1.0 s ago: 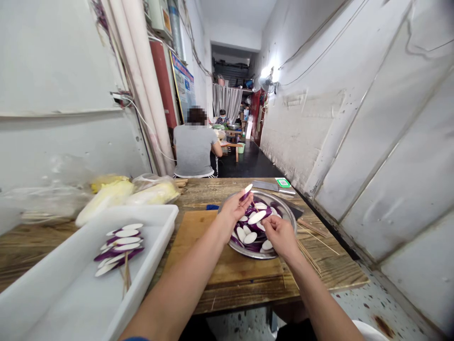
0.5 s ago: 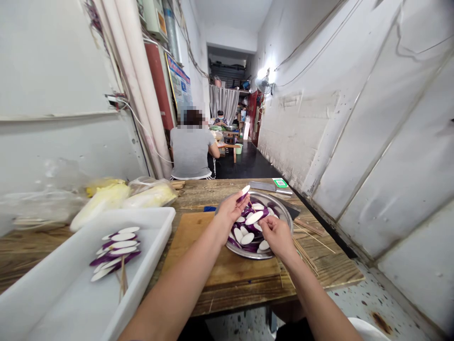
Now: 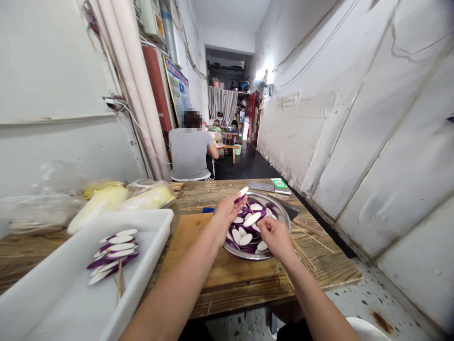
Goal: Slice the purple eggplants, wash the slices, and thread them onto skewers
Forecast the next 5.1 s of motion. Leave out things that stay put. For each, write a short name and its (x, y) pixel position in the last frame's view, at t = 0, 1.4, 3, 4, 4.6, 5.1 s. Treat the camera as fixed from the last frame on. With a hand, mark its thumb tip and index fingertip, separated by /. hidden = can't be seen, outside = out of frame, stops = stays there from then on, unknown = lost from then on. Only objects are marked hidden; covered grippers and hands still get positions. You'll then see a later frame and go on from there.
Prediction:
bamboo skewer with eggplant: (254, 219) (257, 220) (260, 217) (288, 216) (274, 223) (273, 224)
purple eggplant slice: (243, 193) (246, 195) hidden (289, 205) (274, 210) (271, 212)
purple eggplant slice: hidden hidden hidden (258, 224) (256, 200) (255, 198)
right hand: (258, 222)/(258, 230) (263, 224)/(262, 233) (266, 222)/(264, 231) (291, 220)/(291, 232) (280, 227)/(280, 237) (278, 229)/(278, 239)

